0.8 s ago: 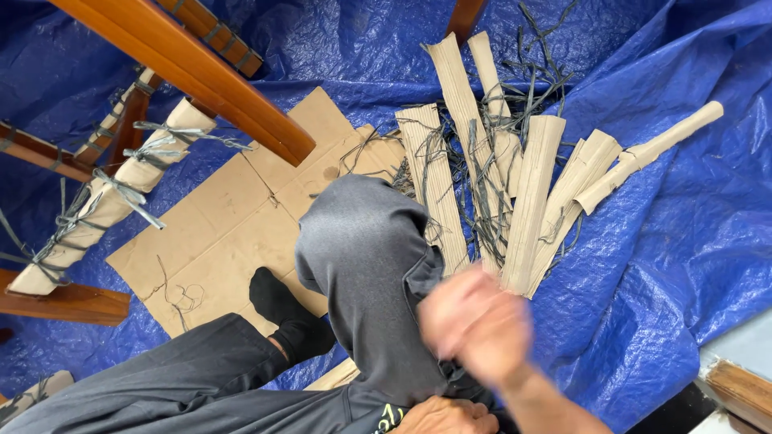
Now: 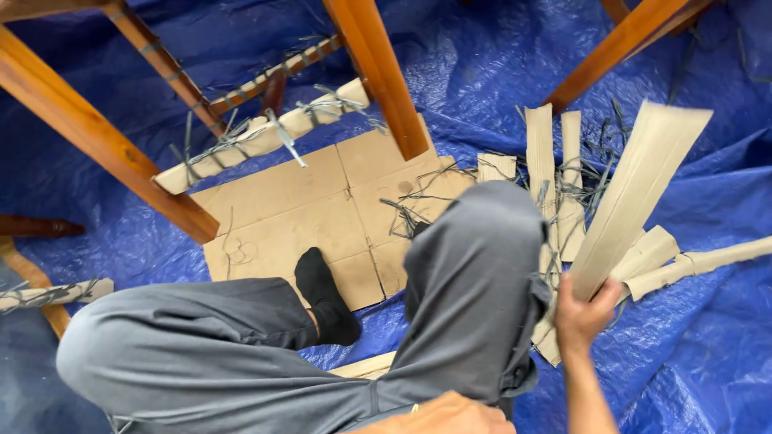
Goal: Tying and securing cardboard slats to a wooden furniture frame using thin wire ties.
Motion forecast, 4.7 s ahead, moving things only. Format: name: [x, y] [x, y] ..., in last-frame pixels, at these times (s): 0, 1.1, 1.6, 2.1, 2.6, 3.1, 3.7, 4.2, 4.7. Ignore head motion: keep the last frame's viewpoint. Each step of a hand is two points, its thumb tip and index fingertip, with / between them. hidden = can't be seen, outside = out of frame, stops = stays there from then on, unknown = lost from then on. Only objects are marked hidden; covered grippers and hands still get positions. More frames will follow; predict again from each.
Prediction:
long creased cardboard slat: [627, 205] outside [369, 38] [373, 31] [371, 26] [373, 34] [371, 26] [374, 36] [379, 44]
left hand: outside [366, 7]/[334, 3] [354, 5]/[334, 6] [359, 19]/[339, 22] [356, 14]/[339, 19] [356, 21]/[339, 17] [378, 30]/[334, 3] [372, 45]/[346, 15] [370, 44]/[345, 14]
right hand: [567, 275]/[599, 274] [387, 64]/[405, 29] [404, 88]/[413, 102] [414, 92]/[431, 65] [411, 92]/[406, 82] [405, 102]/[404, 77] [401, 89]/[413, 53] [406, 73]/[394, 35] [409, 108]/[400, 89]

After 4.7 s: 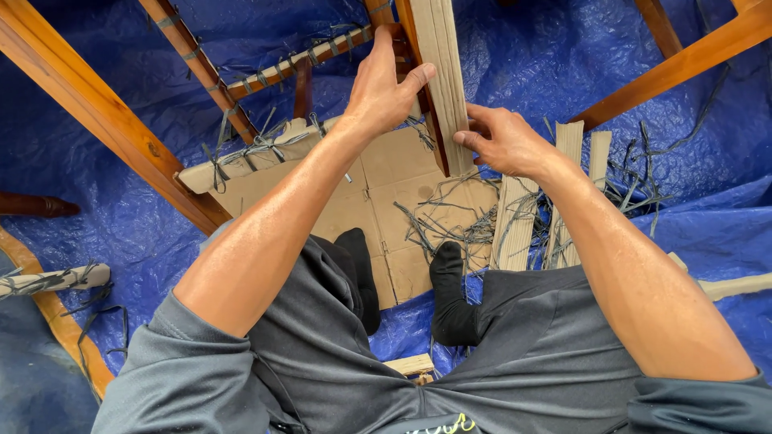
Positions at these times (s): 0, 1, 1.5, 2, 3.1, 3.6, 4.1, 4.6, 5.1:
long creased cardboard slat: [443, 72] [441, 71] [444, 68] [441, 72] [461, 54] [457, 45] [441, 55] [442, 74] [424, 44]
thin gray tie strip: hidden hidden hidden hidden [585, 250] [626, 245] [771, 184] [729, 133] outside
left hand: [426, 68]/[403, 34] [422, 68]/[401, 34] [425, 66]/[403, 37] [442, 51]/[400, 21] [463, 48]/[446, 18] [463, 47]/[440, 3] [445, 37]/[416, 8] [435, 53]/[402, 31] [435, 73]/[396, 41]
right hand: [461, 137]/[451, 115] [458, 140]/[467, 145] [460, 91]/[453, 71] [458, 90]/[444, 66] [581, 247]/[582, 250] [601, 234]/[604, 235] outside outside/[764, 108] outside

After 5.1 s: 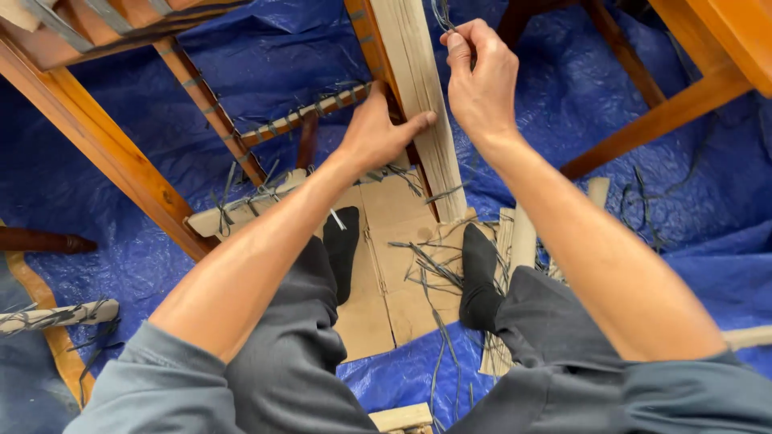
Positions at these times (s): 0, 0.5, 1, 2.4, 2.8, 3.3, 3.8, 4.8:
thin gray tie strip: [444, 22] [426, 31] [432, 44] hidden hidden hidden [404, 135] [402, 135]
left hand: [431, 120]/[395, 91] [426, 126]/[393, 97] [415, 85]/[408, 66] [407, 70]/[414, 61] [419, 73]/[414, 56] [421, 72]/[414, 52] [397, 118]/[416, 115] [392, 143]/[399, 142]
right hand: [454, 38]/[448, 43] [424, 32]/[422, 37] [427, 40]/[414, 41] [431, 154]/[455, 149] [427, 133]/[446, 128] [408, 141]/[427, 129] [412, 137]/[426, 120] [411, 135]/[431, 125]

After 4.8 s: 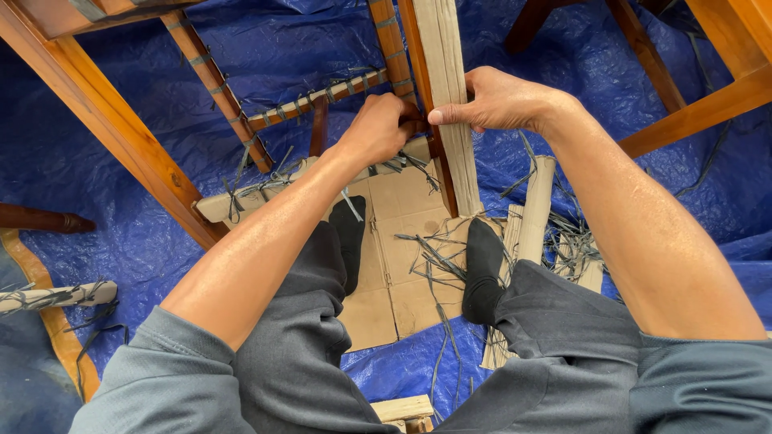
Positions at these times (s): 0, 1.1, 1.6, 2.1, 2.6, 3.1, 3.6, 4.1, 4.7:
left hand: [407, 129]/[415, 128] [404, 126]/[415, 126] [410, 129]/[387, 138] [425, 143]/[398, 153] [419, 146]/[403, 150] [428, 141]/[415, 148] [429, 124]/[420, 127] [449, 140]/[440, 129] [432, 141]/[430, 134]
right hand: [430, 121]/[450, 111] [430, 120]/[446, 113] [430, 119]/[471, 107] [435, 113]/[481, 133] [458, 143]/[472, 153] [452, 151]/[469, 145] [460, 198]/[469, 122] [458, 212]/[464, 140] [471, 208]/[467, 140]

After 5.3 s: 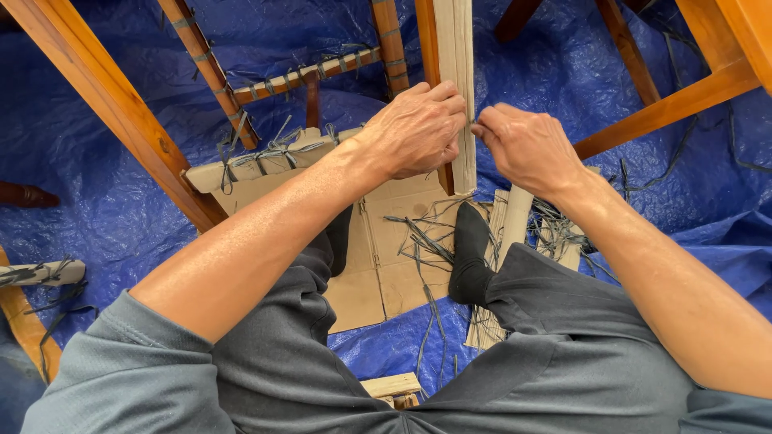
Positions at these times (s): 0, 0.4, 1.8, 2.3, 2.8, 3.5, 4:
long creased cardboard slat: [457, 80] [462, 75] [462, 63] stops
thin gray tie strip: [472, 125] [465, 106] [473, 112] [443, 117] [446, 117] [449, 110] [458, 109]
left hand: [453, 133]/[448, 126] [454, 135]/[447, 131] [472, 111]/[474, 101] [433, 115]/[444, 103] [439, 113]/[429, 124] [447, 101]/[443, 103] [442, 93]/[429, 94]
right hand: [478, 124]/[492, 133] [471, 97]/[473, 98] [452, 126]/[449, 119] [450, 105]/[444, 113] [457, 105]/[453, 110] [447, 110]/[450, 114] [476, 129]/[481, 133]

